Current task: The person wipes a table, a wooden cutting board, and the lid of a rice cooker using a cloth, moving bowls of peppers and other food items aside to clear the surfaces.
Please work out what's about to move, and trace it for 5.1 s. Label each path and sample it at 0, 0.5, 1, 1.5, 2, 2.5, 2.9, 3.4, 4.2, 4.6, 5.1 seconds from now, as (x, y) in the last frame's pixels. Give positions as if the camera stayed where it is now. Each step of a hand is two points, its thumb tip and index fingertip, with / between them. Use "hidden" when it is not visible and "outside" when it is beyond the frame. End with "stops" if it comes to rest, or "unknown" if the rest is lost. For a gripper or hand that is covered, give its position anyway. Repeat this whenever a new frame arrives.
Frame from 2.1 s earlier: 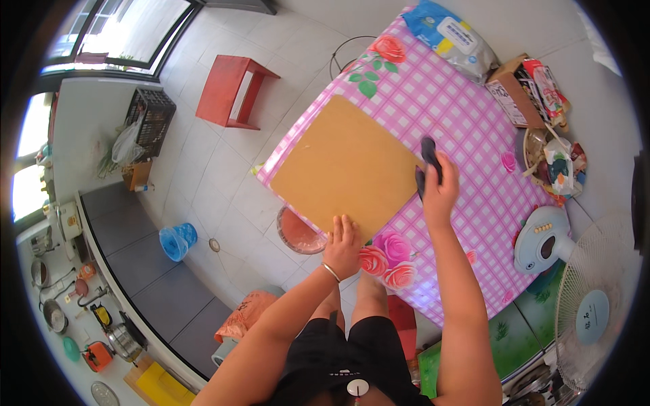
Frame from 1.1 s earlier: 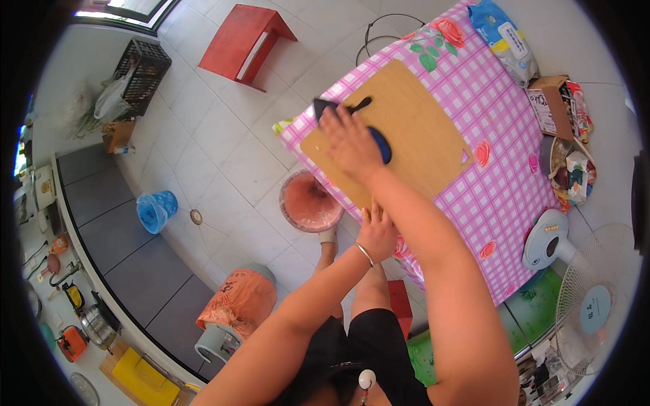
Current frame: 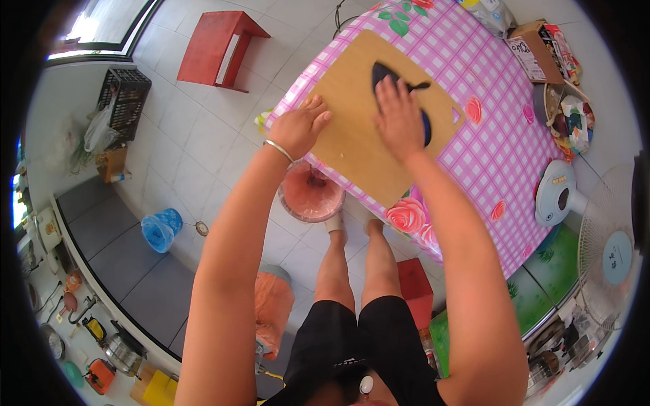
dark grey and blue cloth: (401, 104) (356, 186) (372, 172) (397, 136) (384, 59) (382, 75) (332, 150) (447, 233) (478, 103) (499, 71) (498, 74)
left hand: (326, 116)/(324, 102) (323, 115)/(318, 102) (342, 160)/(326, 105) (338, 158)/(325, 103) (339, 158)/(331, 105) (317, 89)/(313, 87) (339, 107)/(320, 96) (352, 137)/(319, 93) (362, 145)/(325, 105) (366, 147)/(328, 105) (365, 149)/(327, 107)
right hand: (376, 114)/(380, 86) (336, 193)/(329, 182) (356, 194)/(366, 167) (377, 162)/(392, 131) (356, 74)/(371, 47) (353, 89)/(374, 63) (311, 158)/(299, 134) (438, 250)/(446, 231) (454, 108)/(476, 90) (480, 54)/(504, 54) (476, 63)/(498, 59)

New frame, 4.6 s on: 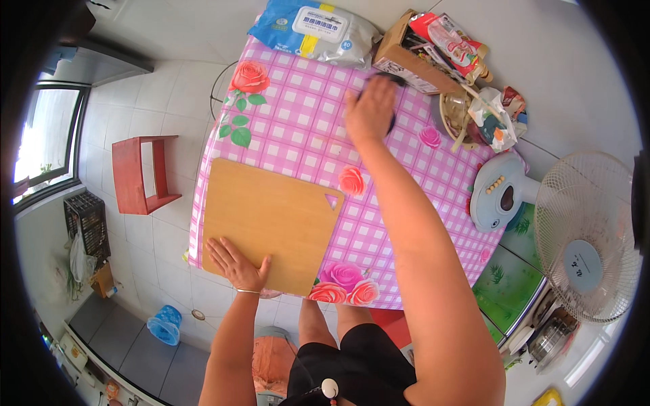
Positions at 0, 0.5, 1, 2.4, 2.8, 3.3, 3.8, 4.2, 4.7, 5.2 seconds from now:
dark grey and blue cloth: (378, 101) (376, 107) (266, 83) (315, 111) (335, 136) (330, 138) (374, 132) (370, 128) (285, 107) (454, 172)
right hand: (349, 93)/(379, 76) (346, 109)/(372, 88) (243, 106)/(244, 76) (294, 145)/(297, 109) (322, 171)/(316, 134) (315, 171)/(306, 136) (341, 154)/(356, 117) (347, 155)/(349, 119) (252, 133)/(265, 92) (430, 167)/(456, 156)

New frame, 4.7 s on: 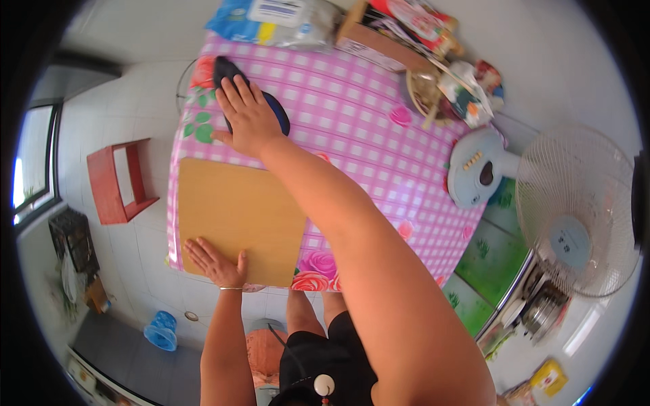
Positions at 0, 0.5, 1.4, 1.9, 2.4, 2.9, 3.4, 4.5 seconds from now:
dark grey and blue cloth: (249, 97) (433, 151) (438, 157) (464, 234) (391, 239) (408, 266) (415, 270) (368, 181)
right hand: (217, 128)/(228, 84) (404, 146)/(431, 134) (406, 150)/(431, 136) (457, 223)/(469, 225) (358, 251)/(372, 225) (376, 270)/(399, 258) (390, 263)/(412, 261) (340, 184)/(359, 156)

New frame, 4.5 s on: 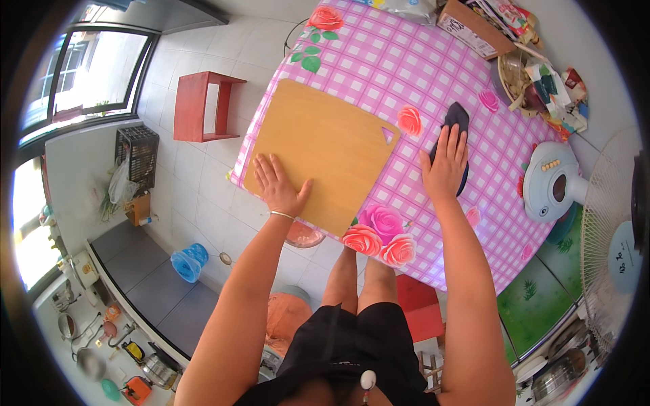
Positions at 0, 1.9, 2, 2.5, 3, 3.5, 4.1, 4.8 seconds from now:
wooden cutting board: (319, 157) (305, 136) (287, 113) hidden hidden hidden hidden hidden
dark grey and blue cloth: (451, 148) (449, 144) (449, 144) (449, 144) (449, 144) (449, 144) (449, 144) (391, 108)
left hand: (310, 180)/(271, 155) (247, 145)/(249, 149) (229, 138)/(228, 140) unknown
right hand: (424, 151)/(447, 128) (364, 182)/(362, 175) (380, 190)/(374, 183) (424, 239)/(417, 241) (455, 205)/(448, 210) (454, 205)/(448, 209) (426, 214)/(427, 216) (369, 107)/(389, 77)

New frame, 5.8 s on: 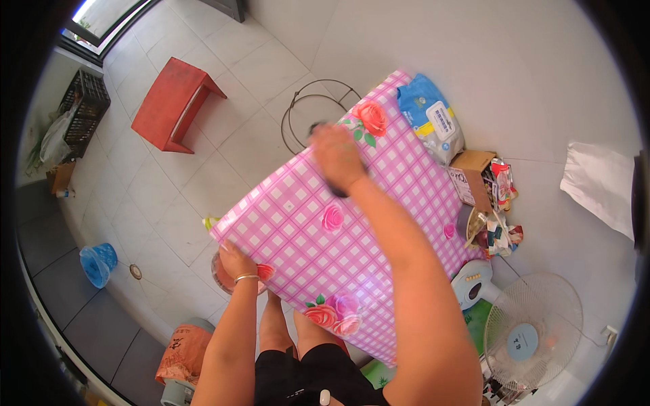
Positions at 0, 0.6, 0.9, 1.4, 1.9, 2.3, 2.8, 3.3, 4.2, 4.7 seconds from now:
dark grey and blue cloth: (335, 160) (242, 237) (314, 281) (265, 227) (313, 290) (385, 341) (409, 360) (450, 319) (416, 265) (371, 164)
left hand: (226, 239)/(230, 240) (225, 250)/(230, 240) (228, 312)/(214, 310) (242, 313)/(228, 305) (230, 315)/(222, 308) (248, 319)/(233, 306) (311, 277)/(298, 261) (314, 284)/(308, 268) (318, 290)/(304, 270) (327, 297)/(311, 275)
right hand: (316, 153)/(318, 143) (223, 249)/(217, 224) (307, 297)/(301, 275) (238, 237)/(261, 206) (301, 299)/(302, 285) (375, 343)/(380, 335) (410, 358)/(420, 356) (448, 310)/(454, 314) (393, 258)/(414, 249) (342, 162)/(364, 144)

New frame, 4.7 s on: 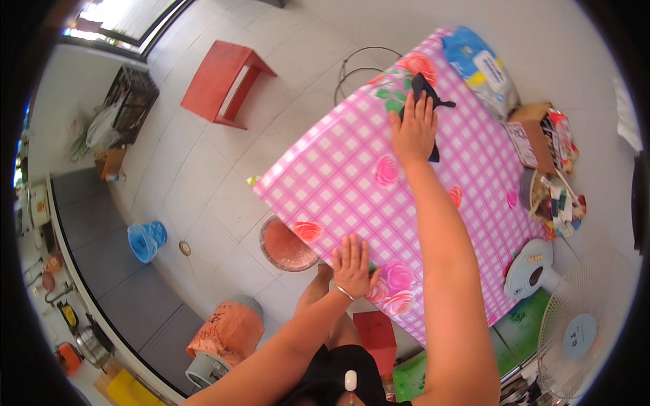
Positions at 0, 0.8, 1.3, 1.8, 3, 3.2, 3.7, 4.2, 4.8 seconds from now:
dark grey and blue cloth: (421, 114) (336, 230) (441, 318) hidden (132, 164) (139, 141) (81, 148) (51, 229) (59, 271)
left hand: (378, 269)/(361, 241) (368, 289)/(371, 272) (276, 361)/(270, 355) (245, 369)/(242, 363) (139, 298)/(140, 301) (98, 293)/(91, 300) (106, 296)/(99, 308) (98, 291)/(95, 304) (95, 290)/(96, 302)
right hand: (391, 114)/(412, 95) (323, 251)/(326, 246) (432, 331)/(435, 326) (392, 326)/(391, 317) (124, 157)/(127, 154) (131, 135)/(137, 132) (78, 149)/(82, 146) (49, 228)/(51, 231) (65, 282)/(66, 287)

